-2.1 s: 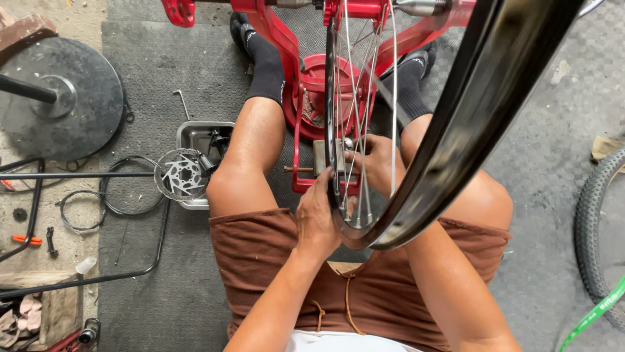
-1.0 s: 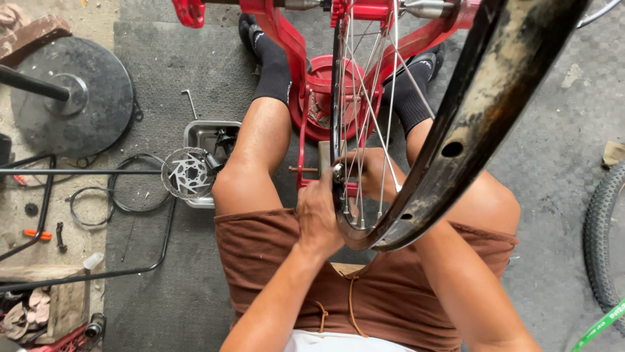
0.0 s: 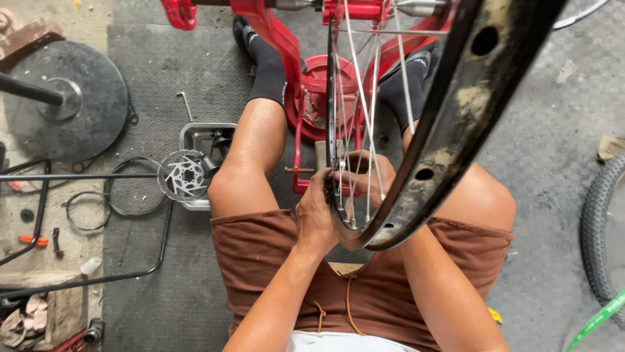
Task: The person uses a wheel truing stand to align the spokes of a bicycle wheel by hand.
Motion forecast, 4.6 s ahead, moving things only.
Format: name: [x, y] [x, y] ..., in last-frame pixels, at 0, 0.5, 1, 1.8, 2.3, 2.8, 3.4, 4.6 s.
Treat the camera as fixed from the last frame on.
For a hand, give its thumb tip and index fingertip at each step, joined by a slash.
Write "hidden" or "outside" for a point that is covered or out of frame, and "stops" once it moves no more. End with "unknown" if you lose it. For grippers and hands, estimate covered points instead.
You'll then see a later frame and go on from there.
small metal spoke wrench: [341, 167] [339, 165] [335, 164] [337, 173] [340, 151] [343, 164] [333, 171] [339, 166]
left hand: [347, 200]/[328, 166] [343, 197]/[324, 167] [338, 198]/[323, 165] [351, 205]/[329, 172] [352, 200]/[323, 169] [352, 200]/[327, 166] [353, 204]/[318, 159] [348, 195]/[328, 166]
right hand: [337, 176]/[340, 161] [335, 172]/[344, 158] [329, 173]/[343, 163] [336, 181]/[326, 170] [340, 159]/[344, 154] [339, 173]/[340, 158] [338, 179]/[328, 167] [338, 174]/[340, 160]

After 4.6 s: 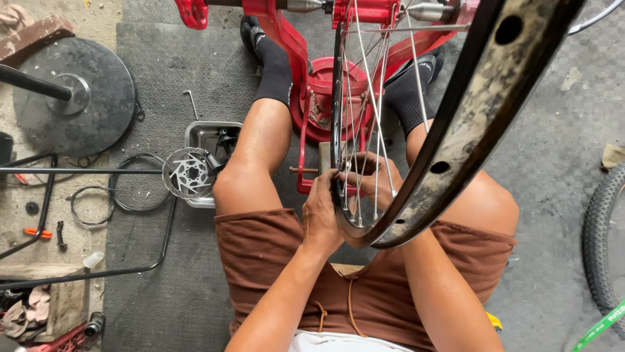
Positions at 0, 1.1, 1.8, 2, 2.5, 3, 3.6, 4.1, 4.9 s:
black-rimmed bicycle wheel with red hub: [412, 112] [414, 110] [411, 113] [413, 118] [402, 113] [282, 90] [283, 97] [397, 120] [407, 116]
small metal spoke wrench: [345, 167] [341, 171] [353, 162] [347, 168] [339, 173] [325, 165] [309, 157] [353, 171] [337, 175]
left hand: [352, 196]/[334, 167] [356, 203]/[336, 173] [356, 203]/[335, 173] [354, 202]/[334, 173] [353, 210]/[321, 165] [341, 208]/[336, 187] [332, 205]/[320, 178] [349, 206]/[328, 170] [354, 215]/[319, 171]
right hand: [343, 175]/[345, 162] [349, 179]/[332, 169] [347, 171]/[357, 161] [343, 177]/[346, 163] [338, 178]/[340, 165] [332, 175]/[323, 164] [319, 166]/[314, 147] [348, 179]/[352, 162] [339, 179]/[335, 172]

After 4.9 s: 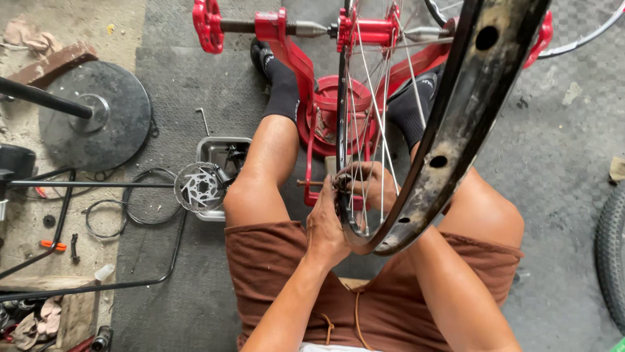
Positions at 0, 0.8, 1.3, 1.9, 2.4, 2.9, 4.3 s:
black-rimmed bicycle wheel with red hub: [408, 121] [409, 113] [406, 119] [404, 120] [390, 108] [404, 116] [408, 122]
small metal spoke wrench: [343, 180] [341, 157] [354, 176] [342, 184] [342, 182] [350, 163] [352, 172]
left hand: [360, 217]/[326, 175] [363, 214]/[339, 184] [362, 212]/[339, 177] [358, 217]/[326, 173] [364, 220]/[340, 187] [365, 216]/[341, 187] [357, 211]/[331, 175]
right hand: [345, 183]/[341, 177] [351, 166]/[349, 165] [348, 185]/[357, 170] [348, 192]/[336, 181] [341, 189]/[333, 180] [353, 165]/[356, 157] [337, 184]/[347, 168]

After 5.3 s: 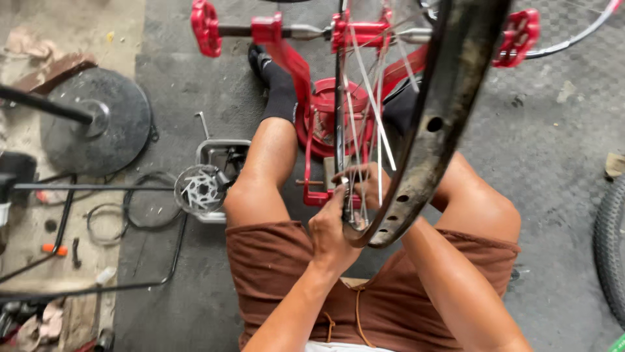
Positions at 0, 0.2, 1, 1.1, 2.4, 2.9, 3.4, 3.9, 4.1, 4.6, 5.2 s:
black-rimmed bicycle wheel with red hub: [395, 117] [402, 117] [403, 119] [403, 117] [399, 113] [405, 118] [411, 118] [411, 115] [411, 115] [403, 118] [404, 121]
small metal spoke wrench: [345, 182] [345, 181] [349, 176] [345, 175] [345, 158] [348, 173] [342, 179] [339, 176] [331, 166] [351, 169] [340, 179]
left hand: [373, 212]/[343, 179] [370, 214]/[338, 179] [357, 204]/[336, 175] [356, 207]/[336, 177] [359, 207]/[328, 174] [355, 206]/[335, 175] [360, 211]/[326, 167] [351, 204]/[332, 177] [359, 214]/[325, 181] [353, 200]/[333, 171] [356, 207]/[322, 166]
right hand: [345, 188]/[337, 180] [344, 185]/[333, 179] [344, 185]/[346, 170] [342, 184]/[345, 168] [346, 170]/[346, 163] [345, 183]/[346, 171] [344, 182]/[339, 174] [339, 183]/[328, 176] [334, 172]/[330, 166] [346, 177]/[352, 163] [341, 182]/[333, 170]

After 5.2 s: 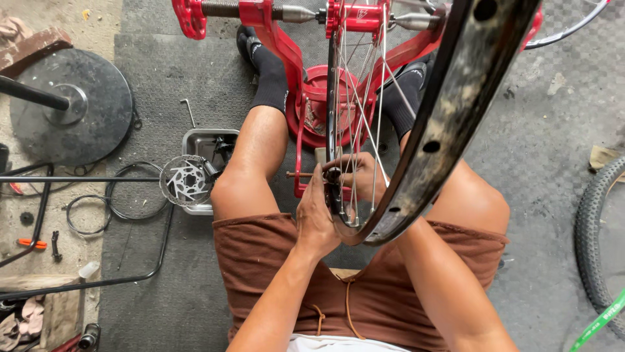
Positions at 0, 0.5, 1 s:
right hand: [334, 177]/[326, 165] [338, 180]/[333, 170] [339, 181]/[336, 173]

